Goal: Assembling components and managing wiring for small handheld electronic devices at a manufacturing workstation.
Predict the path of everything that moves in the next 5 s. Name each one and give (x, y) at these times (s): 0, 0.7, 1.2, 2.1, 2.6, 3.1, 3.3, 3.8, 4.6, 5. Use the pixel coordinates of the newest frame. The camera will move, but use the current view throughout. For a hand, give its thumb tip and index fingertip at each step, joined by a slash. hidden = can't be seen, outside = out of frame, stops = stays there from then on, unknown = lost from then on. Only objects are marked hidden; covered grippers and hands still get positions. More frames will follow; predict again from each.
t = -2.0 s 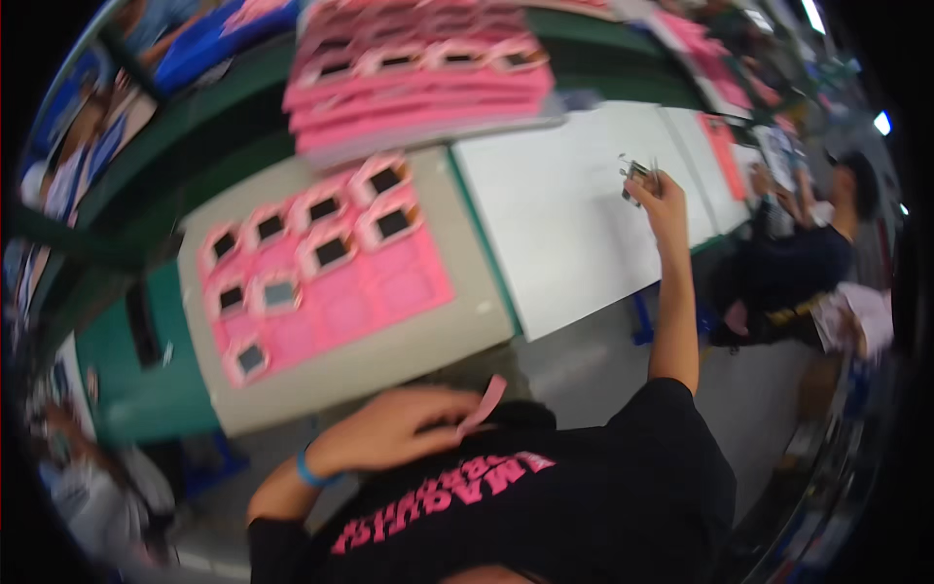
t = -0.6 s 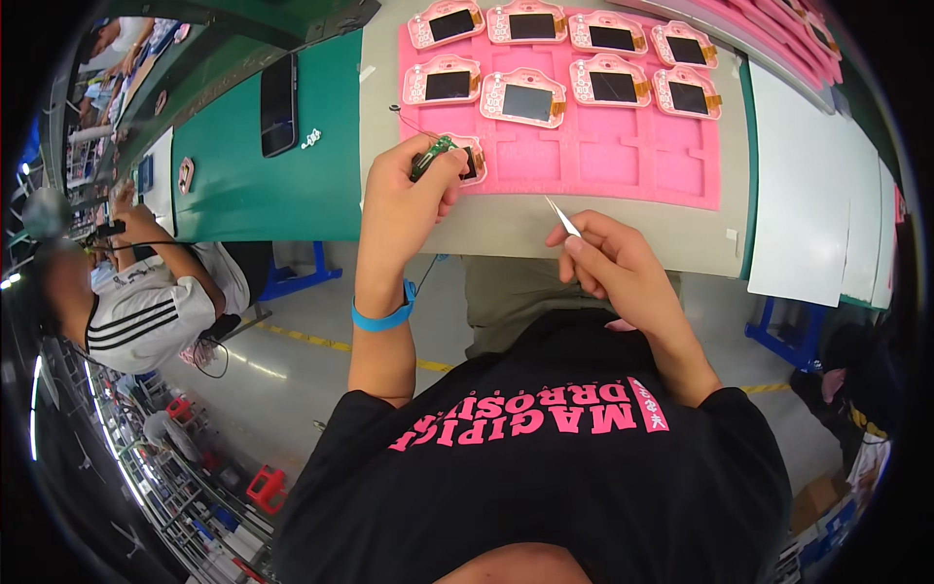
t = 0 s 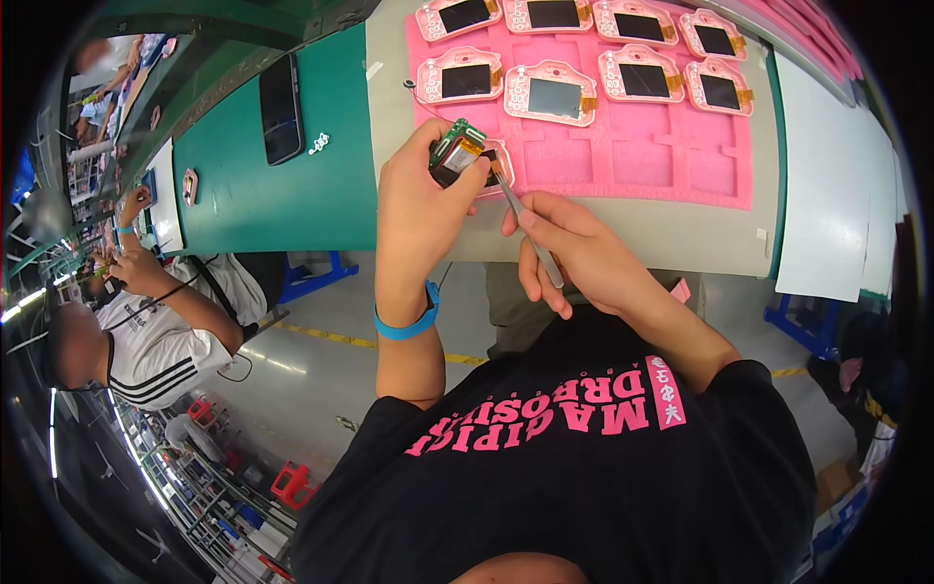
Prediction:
metal tweezers: (528, 231) (513, 205) (513, 204) (502, 213) (493, 204) (503, 204) (497, 209) (510, 177) (797, 162) (851, 172)
green circuit board with battery: (457, 152) (449, 195) (449, 193) (451, 199) (463, 196) (471, 195) (469, 200) (487, 197) outside outside
pink casing with screen: (490, 166) (490, 166) (490, 166) (477, 168) (478, 177) (482, 190) (480, 194) (491, 194) outside outside
left hand: (483, 168)/(471, 149) (467, 196)/(472, 182) (472, 193)/(477, 179) (424, 155)/(469, 150) (431, 191)/(431, 146) (489, 219)/(463, 154) (494, 225)/(464, 165) (489, 217)/(452, 167) outside (611, 180)/(625, 132)
right hand: (524, 215)/(507, 232) (528, 224)/(510, 236) (536, 225)/(518, 224) (508, 197)/(478, 172) (510, 201)/(489, 178) (515, 203)/(493, 185) (518, 202)/(497, 192) (512, 198)/(504, 163) (757, 173)/(762, 159) (838, 171)/(843, 166)

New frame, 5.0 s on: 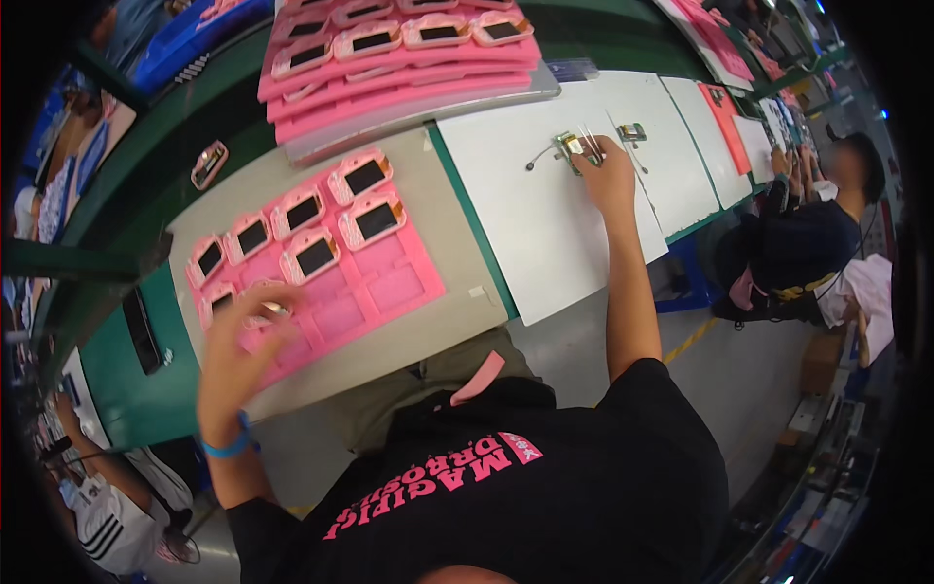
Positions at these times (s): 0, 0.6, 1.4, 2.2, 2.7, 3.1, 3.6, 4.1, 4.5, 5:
metal tweezers: (591, 145) (402, 314) (463, 290) (419, 334) (409, 319) (411, 325) (411, 323) (412, 323) (413, 325) (421, 325)
green circuit board with battery: (575, 150) (293, 361) (353, 305) (372, 278) (371, 305) (372, 305) (376, 305) (376, 308) (375, 309) (383, 302)
pink casing with screen: (372, 220) (372, 220) (372, 220) (372, 220) (372, 220) (372, 220) (372, 220) (372, 220) (372, 220) (396, 292)
left hand: (291, 335)/(294, 296) (321, 342)/(338, 333) (380, 306)/(385, 321) (391, 294)/(387, 278) (382, 315)/(389, 309) (386, 316)/(391, 312) (389, 315)/(394, 313) (391, 314)/(395, 316) (391, 317)/(394, 318) (396, 307)/(401, 308)
right hand: (574, 157)/(582, 147) (396, 320)/(383, 299) (466, 305)/(447, 306) (422, 324)/(412, 341) (424, 336)/(420, 341) (429, 340)/(427, 342) (431, 337)/(428, 344) (431, 338)/(430, 342) (427, 344)/(431, 343) (438, 343)/(436, 344)

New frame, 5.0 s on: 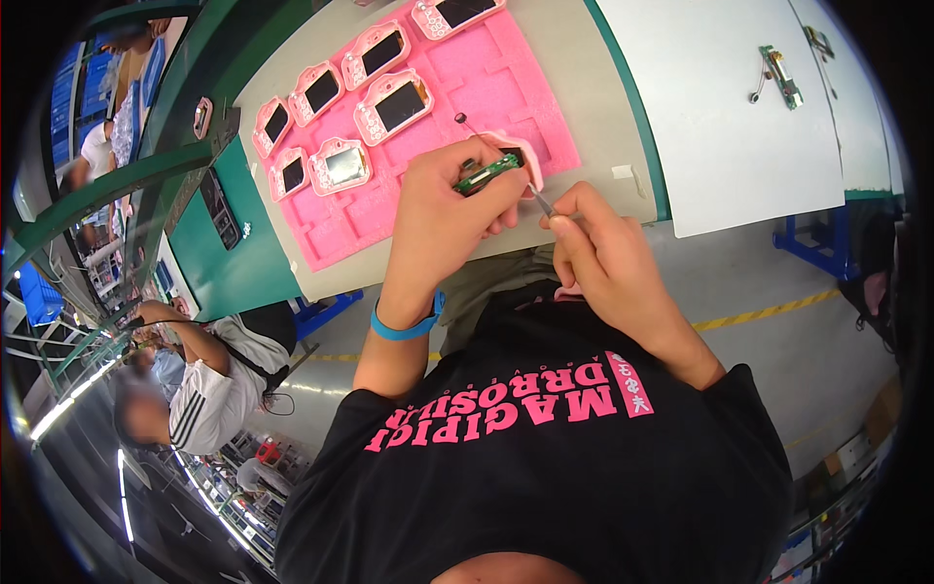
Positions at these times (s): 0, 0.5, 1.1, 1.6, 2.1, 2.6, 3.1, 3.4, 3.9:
metal tweezers: (543, 203) (568, 198) (563, 165) (564, 139) (648, 149) (598, 159) (604, 164) (693, 147) hidden
green circuit board with battery: (489, 172) (500, 219) (493, 174) (494, 175) (276, 196) (250, 38) (201, 112) stops
pink casing with screen: (511, 158) (526, 186) (507, 167) (505, 170) (296, 184) (257, 34) (201, 112) stops
green circuit board with battery: (781, 76) (781, 76) (781, 76) (781, 76) (781, 76) (781, 76) (781, 76) (781, 76) (818, 90)
left hand: (511, 177)/(519, 177) (513, 143)/(545, 126) (528, 188)/(508, 124) (539, 192)/(508, 128) (374, 204)/(323, 137) (283, 31)/(265, 25) (230, 189)/(205, 195) (229, 191)/(205, 196) (275, 240)/(250, 227)
right hand: (562, 232)/(559, 233) (561, 205)/(539, 183) (567, 181)/(545, 157) (555, 155)/(545, 136) (636, 158)/(632, 133) (583, 198)/(580, 157) (594, 194)/(588, 154) (687, 167)/(684, 128) (808, 87)/(817, 76)

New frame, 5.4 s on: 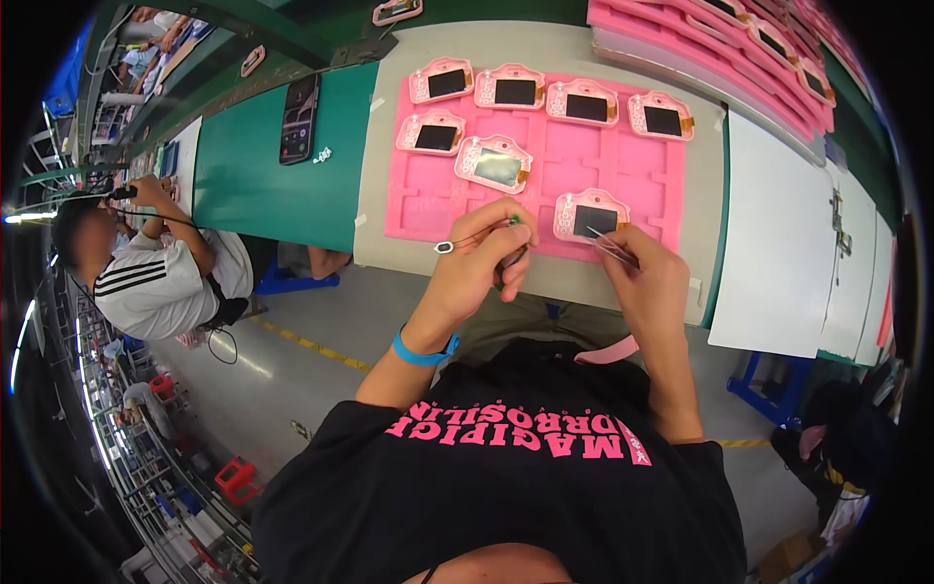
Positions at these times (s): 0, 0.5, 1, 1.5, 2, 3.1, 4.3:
metal tweezers: (613, 248) (637, 283) (608, 285) (607, 252) (604, 254) (609, 253) (646, 228)
green circuit board with battery: (509, 245) (613, 206) (593, 199) (579, 221) (583, 232) (613, 233) (617, 216)
pink casing with screen: (591, 218) (595, 221) (599, 224) (599, 224) (599, 224) (619, 220) (617, 218)
left hand: (513, 228)/(527, 235) (611, 223)/(608, 207) (600, 220)/(597, 196) (585, 241)/(588, 210) (582, 249)/(586, 226) (622, 190)/(614, 233) (591, 245)/(587, 199)
right hand: (601, 247)/(606, 235) (640, 288)/(619, 283) (609, 266)/(593, 275) (609, 270)/(599, 279) (610, 278)/(607, 284) (621, 256)/(615, 231) (627, 237)/(631, 208)

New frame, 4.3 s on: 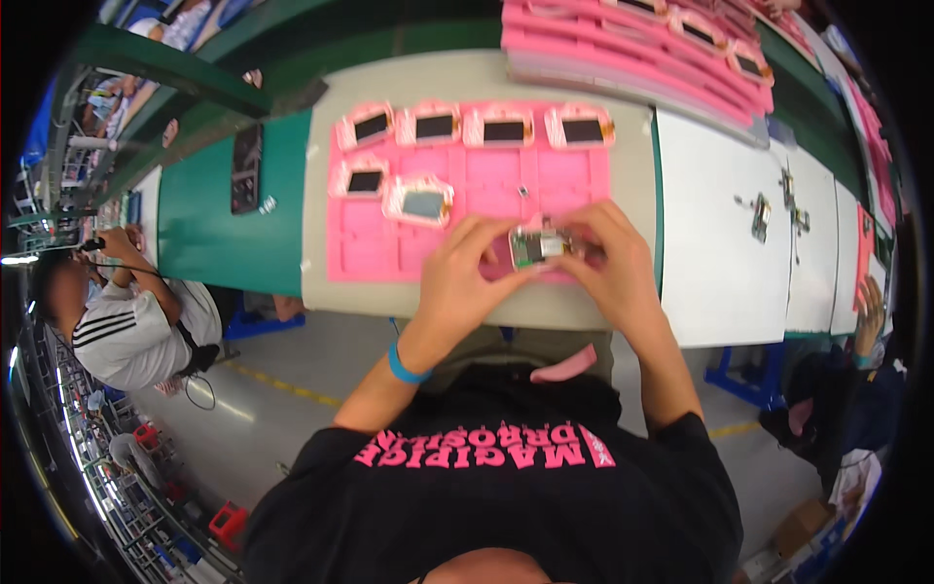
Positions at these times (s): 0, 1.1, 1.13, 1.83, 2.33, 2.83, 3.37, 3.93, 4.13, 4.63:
metal tweezers: (581, 248) hidden hidden (498, 318) (532, 251) (495, 249) (477, 277) (457, 265) (460, 265) (467, 265)
green circuit board with battery: (540, 245) (391, 49) (391, 49) (391, 49) hidden hidden hidden hidden hidden hidden
pink casing with screen: (543, 245) (391, 49) (391, 49) (391, 49) hidden hidden hidden hidden hidden hidden
green circuit board with battery: (760, 216) (765, 224) (760, 221) (432, 331) (422, 242) (432, 203) (421, 211) (410, 255) (411, 257) (419, 255)
pink casing with screen: (419, 201) (433, 192) (426, 194) (433, 233) stops
left hand: (528, 271)/(519, 227) (445, 223)/(446, 212) (444, 223)/(445, 212) (482, 336)/(489, 335) (458, 256)/(455, 272) (455, 214)/(450, 213) (445, 226)/(444, 214) (426, 259)/(433, 250) (429, 259)/(438, 249) (433, 258)/(443, 250)
right hand: (563, 259)/(563, 231) (757, 223)/(767, 206) (754, 222)/(763, 206) (486, 330)/(483, 305) (518, 272)/(507, 244) (505, 263)/(479, 261) (473, 260)/(452, 276) (472, 282)/(453, 290) (475, 287)/(461, 285) (480, 289)/(468, 284)

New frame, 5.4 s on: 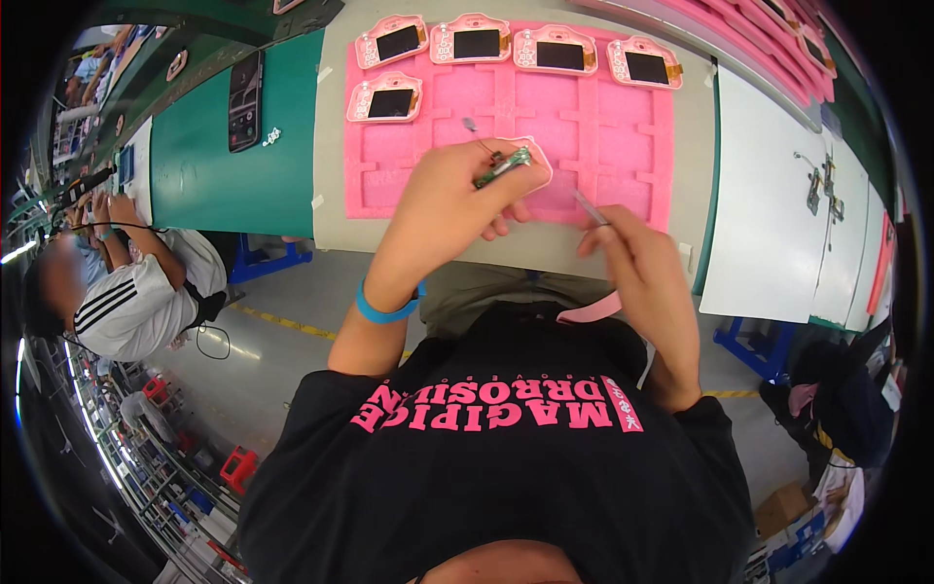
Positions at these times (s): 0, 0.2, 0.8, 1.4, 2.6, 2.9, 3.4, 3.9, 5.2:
metal tweezers: (591, 210) (547, 208) (517, 197) (539, 181) hidden hidden (553, 279) (579, 226) (540, 241)
green circuit board with battery: (504, 168) (507, 192) (466, 190) (488, 175) outside stops
pink casing with screen: (522, 164) (529, 167) (492, 173) (498, 175) outside stops
green circuit board with battery: (814, 188) (814, 188) (814, 188) (814, 188) (805, 186) (757, 204) (497, 273) (534, 167) (513, 159)
pink casing with screen: (384, 101) (384, 101) (384, 101) (384, 101) (375, 102) (498, 177) (510, 178) stops
left hand: (524, 167)/(531, 171) (510, 143)/(533, 171) (461, 197)/(462, 151) (499, 210)/(484, 148) (386, 137)/(386, 120) (500, 221)/(503, 200) (510, 258)/(522, 253) (524, 167)/(517, 172) (513, 173)/(513, 150)
right hand: (600, 237)/(580, 222) (558, 213)/(546, 186) (534, 194)/(514, 178) (544, 190)/(532, 169) (802, 189)/(812, 192) (756, 212)/(759, 206) (547, 292)/(531, 260) (593, 240)/(564, 230) (537, 218)/(523, 228)

